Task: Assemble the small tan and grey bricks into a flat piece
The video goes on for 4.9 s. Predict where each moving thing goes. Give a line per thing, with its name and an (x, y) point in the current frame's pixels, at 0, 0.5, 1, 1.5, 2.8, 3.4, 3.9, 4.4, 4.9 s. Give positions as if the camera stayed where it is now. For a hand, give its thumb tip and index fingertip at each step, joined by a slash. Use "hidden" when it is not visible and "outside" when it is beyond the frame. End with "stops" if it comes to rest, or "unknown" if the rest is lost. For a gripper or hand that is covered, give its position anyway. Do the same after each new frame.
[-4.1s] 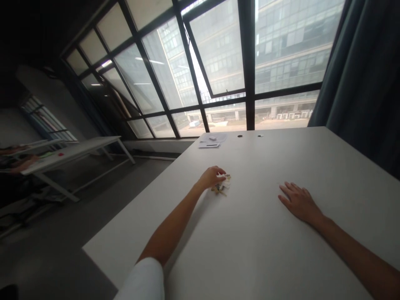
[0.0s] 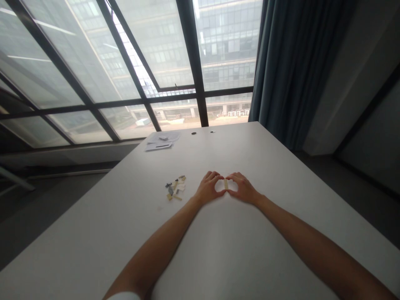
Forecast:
left hand: (226, 190)/(225, 180) (225, 190)/(226, 180) (225, 190)/(226, 179) (225, 189)/(226, 180) (224, 185)/(225, 178) (224, 186)/(224, 180) (224, 185)/(223, 180) (223, 183)/(222, 179) (221, 182)/(222, 180)

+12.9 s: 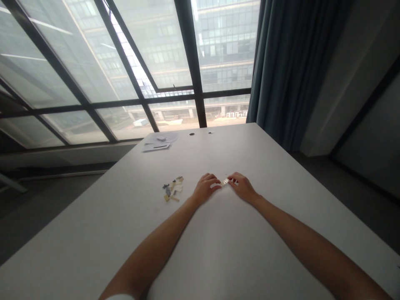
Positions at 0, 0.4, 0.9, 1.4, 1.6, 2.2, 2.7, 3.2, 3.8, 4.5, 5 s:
flat tan brick: (225, 182) (225, 182) (225, 182) (225, 185) (225, 185) (223, 184) (223, 184) (224, 185) (228, 177) (243, 165) (239, 166)
left hand: (221, 186)/(221, 184) (221, 186)/(221, 185) (221, 186)/(222, 185) (224, 190)/(224, 181) (224, 191)/(225, 180) (222, 190)/(223, 180) (222, 189)/(223, 179) (223, 190)/(223, 180) (223, 189)/(223, 173) (220, 184)/(224, 173) (220, 184)/(225, 179)
right hand: (230, 181)/(228, 181) (230, 182)/(227, 181) (229, 181)/(228, 182) (229, 182)/(226, 182) (228, 182)/(226, 182) (229, 184)/(224, 179) (227, 189)/(222, 179) (226, 189)/(223, 180) (230, 182)/(228, 173) (245, 169)/(243, 162) (240, 170)/(238, 163)

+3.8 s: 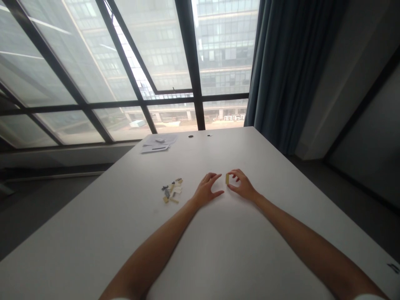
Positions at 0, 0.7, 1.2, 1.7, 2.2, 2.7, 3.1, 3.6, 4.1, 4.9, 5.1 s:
flat tan brick: (227, 179) (242, 168) (237, 169) stops
left hand: (223, 191)/(222, 175) (219, 186)/(223, 175) (219, 186)/(224, 182) (219, 186)/(224, 182) (219, 186)/(224, 180) (219, 186)/(224, 180) (219, 186)/(224, 180) (219, 186)/(224, 180) (219, 186)/(223, 181) (214, 184)/(217, 181) (216, 186)/(219, 184)
right hand: (229, 185)/(227, 175) (243, 172)/(242, 164) (238, 172)/(236, 166) (238, 172)/(239, 166) (238, 171)/(238, 167) (238, 171)/(238, 167) (238, 170)/(238, 167) (238, 171)/(238, 167) (238, 169)/(239, 164) (223, 181)/(221, 182) (222, 185)/(222, 187)

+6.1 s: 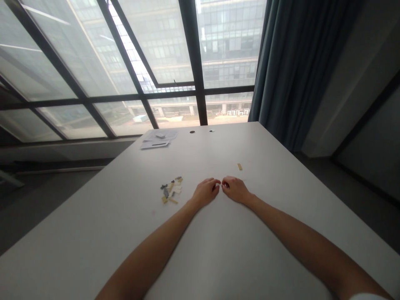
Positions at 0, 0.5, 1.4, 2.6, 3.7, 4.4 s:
left hand: (217, 186)/(221, 184) (218, 186)/(221, 184) (218, 186)/(222, 183) (218, 186)/(222, 183) (218, 186)/(220, 184) (177, 201)/(179, 196)

